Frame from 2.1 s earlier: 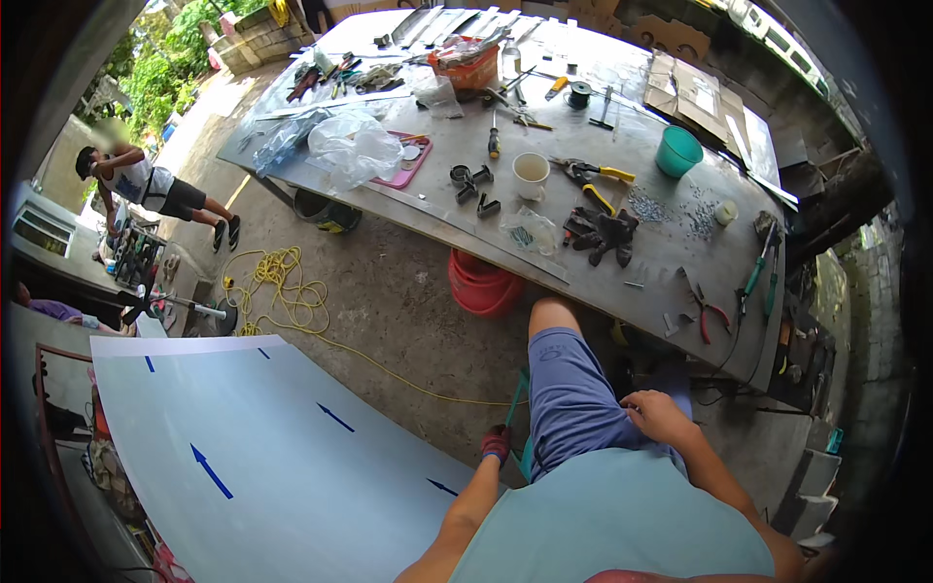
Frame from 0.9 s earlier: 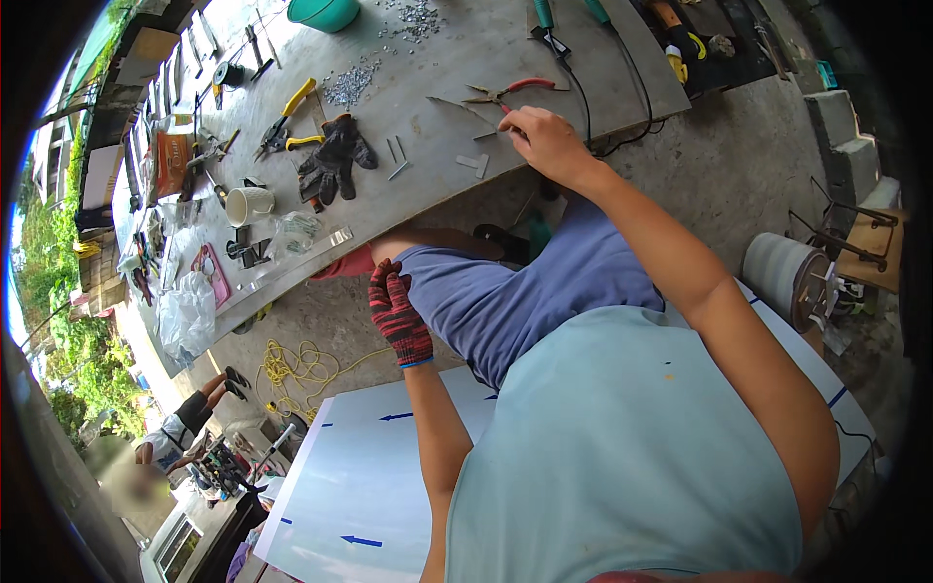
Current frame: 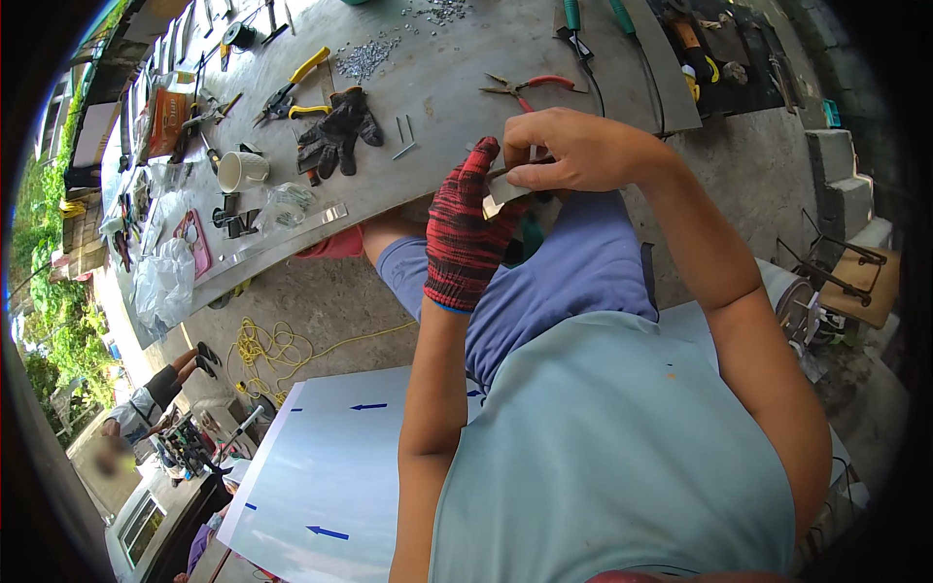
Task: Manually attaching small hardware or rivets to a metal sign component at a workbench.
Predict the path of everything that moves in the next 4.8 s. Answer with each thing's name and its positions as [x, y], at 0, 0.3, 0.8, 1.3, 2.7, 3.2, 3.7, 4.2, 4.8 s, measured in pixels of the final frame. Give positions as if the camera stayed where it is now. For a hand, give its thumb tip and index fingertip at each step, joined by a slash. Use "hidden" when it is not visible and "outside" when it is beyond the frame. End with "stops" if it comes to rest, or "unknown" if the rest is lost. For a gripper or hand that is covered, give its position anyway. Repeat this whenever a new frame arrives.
long curved metal strip: [536, 160] [523, 206] [532, 208] [506, 151] [515, 139] [511, 136] stops
small bent metal piece: [504, 191] [498, 197] [496, 190] [491, 163] [497, 147] [497, 147] [494, 143] stops
left hand: [526, 201]/[491, 139] [511, 211]/[484, 175] [506, 211]/[489, 191] [483, 173]/[487, 172] [493, 170]/[481, 164] [471, 155]/[467, 156] [487, 146]/[482, 156] stops
right hand: [516, 179]/[519, 166] [498, 187]/[507, 187] [486, 182]/[506, 191] [518, 159]/[506, 143] [524, 143]/[523, 136] [516, 139]/[514, 133] stops

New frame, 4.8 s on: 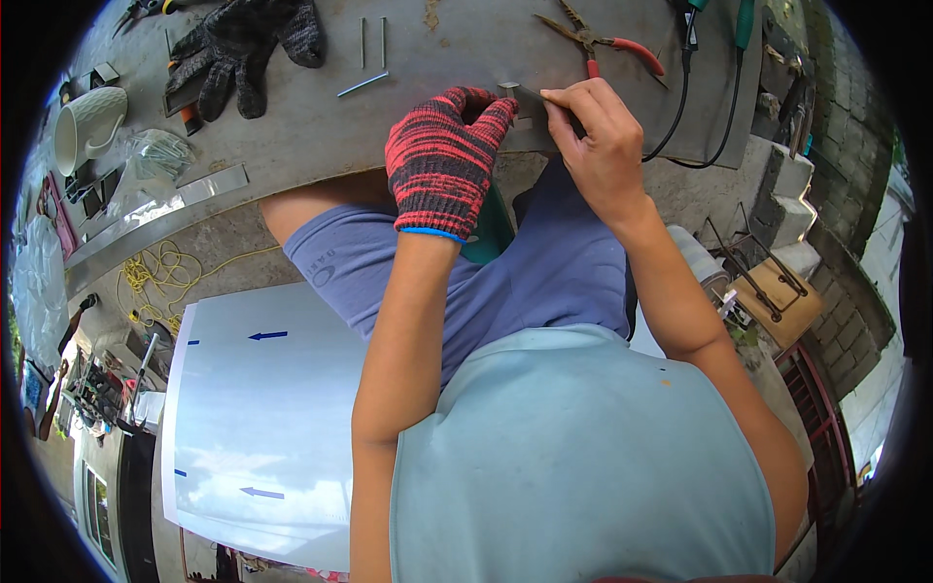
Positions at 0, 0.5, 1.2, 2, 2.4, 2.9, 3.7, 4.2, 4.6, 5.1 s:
small bent metal piece: [509, 90] [507, 90] [502, 86] [497, 82] [500, 79] [497, 76] [488, 77] [489, 76] [496, 76] [504, 80]
right hand: [554, 107]/[555, 98] [553, 106]/[553, 97] [553, 106]/[553, 96] [535, 136]/[537, 121] [546, 107]/[553, 88] [550, 94]/[554, 87] [554, 90]/[559, 85] [555, 92]/[559, 86] [550, 97]/[556, 91] [544, 95]/[545, 89]

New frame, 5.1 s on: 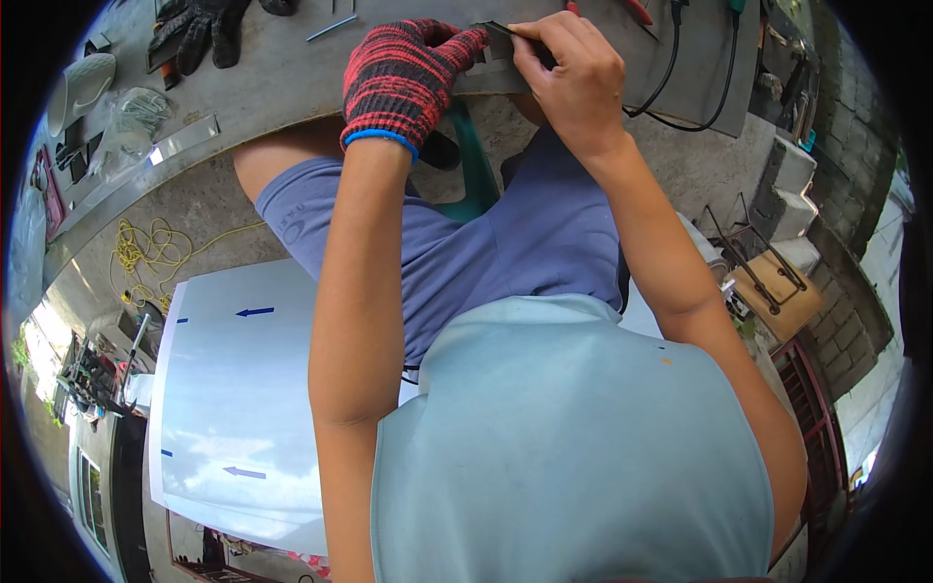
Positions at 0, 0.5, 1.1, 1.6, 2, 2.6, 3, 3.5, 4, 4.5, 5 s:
left hand: [483, 39]/[459, 45] [483, 45]/[459, 52] [484, 45]/[461, 55] [480, 55]/[457, 59] [479, 55]/[459, 59] [481, 51]/[459, 59] [480, 57]/[457, 59] [480, 54]/[458, 54] [469, 85]/[457, 55] [479, 38]/[457, 45] [476, 37]/[455, 45]

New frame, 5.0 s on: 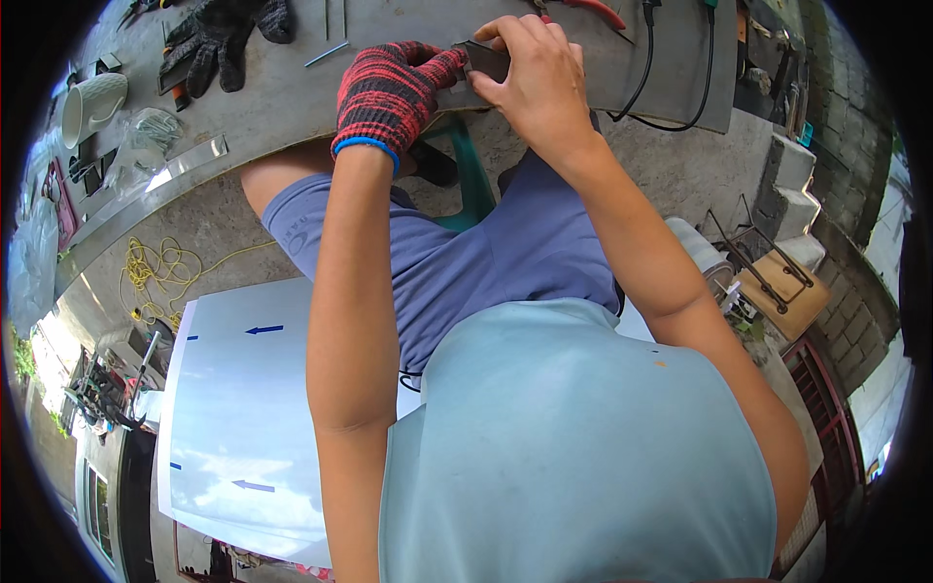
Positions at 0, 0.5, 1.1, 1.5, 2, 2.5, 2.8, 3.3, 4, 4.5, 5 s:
long curved metal strip: [490, 61] [489, 62] [517, 66] stops
right hand: [477, 74]/[487, 38] [486, 74]/[494, 40] [489, 130]/[478, 102] [510, 123]/[477, 78] [506, 121]/[480, 79] [553, 57]/[543, 36] outside outside outside outside outside

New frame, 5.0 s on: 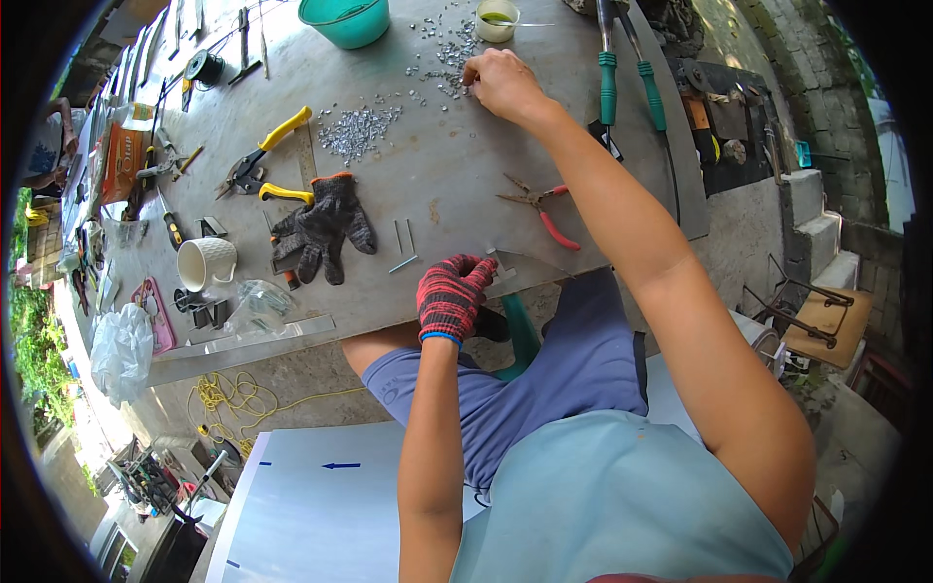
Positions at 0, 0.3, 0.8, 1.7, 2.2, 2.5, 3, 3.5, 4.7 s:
small bent metal piece: [491, 255] [492, 254] [489, 254] [482, 248] [482, 250] [480, 254] [475, 258] [463, 259] [461, 267]
left hand: [491, 263]/[484, 268] [490, 263]/[484, 267] [490, 263]/[482, 268] [481, 255]/[475, 257] [481, 256]/[473, 258] [478, 260]/[472, 262] [473, 261]/[467, 266] [461, 260]/[456, 265] [456, 267]/[452, 272]
right hand: [477, 82]/[470, 79] [468, 79]/[460, 78] [460, 82]/[461, 75] [506, 271]/[506, 269] [514, 268]/[517, 263] [576, 159]/[580, 155] [634, 111]/[637, 107] [710, 185]/[712, 179] [698, 170]/[707, 152]

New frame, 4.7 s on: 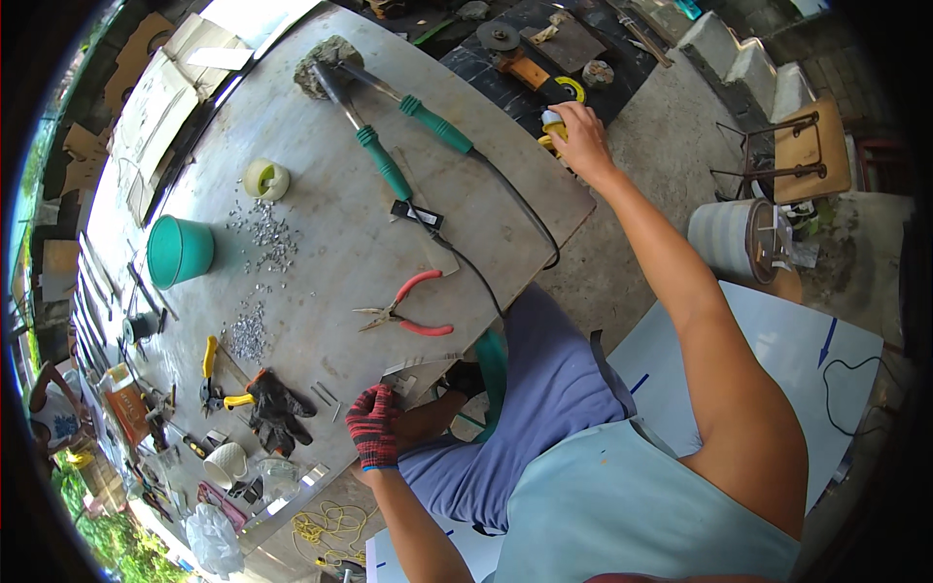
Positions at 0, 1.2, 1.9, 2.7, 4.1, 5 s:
small bent metal piece: [388, 380] [398, 366] [396, 364] [389, 366] stops
thin metal flux applicator strip: [273, 176] [285, 158] [286, 154] [416, 372] [412, 379] [405, 376]
left hand: [382, 386]/[385, 387] [395, 373]/[399, 373] [395, 373]/[398, 372] [388, 372]/[391, 373] stops
right hand: [555, 136]/[552, 111] [276, 160]/[282, 155] [278, 149]/[289, 145] [412, 369]/[417, 361] [412, 378]/[414, 372] [406, 372]/[407, 367]

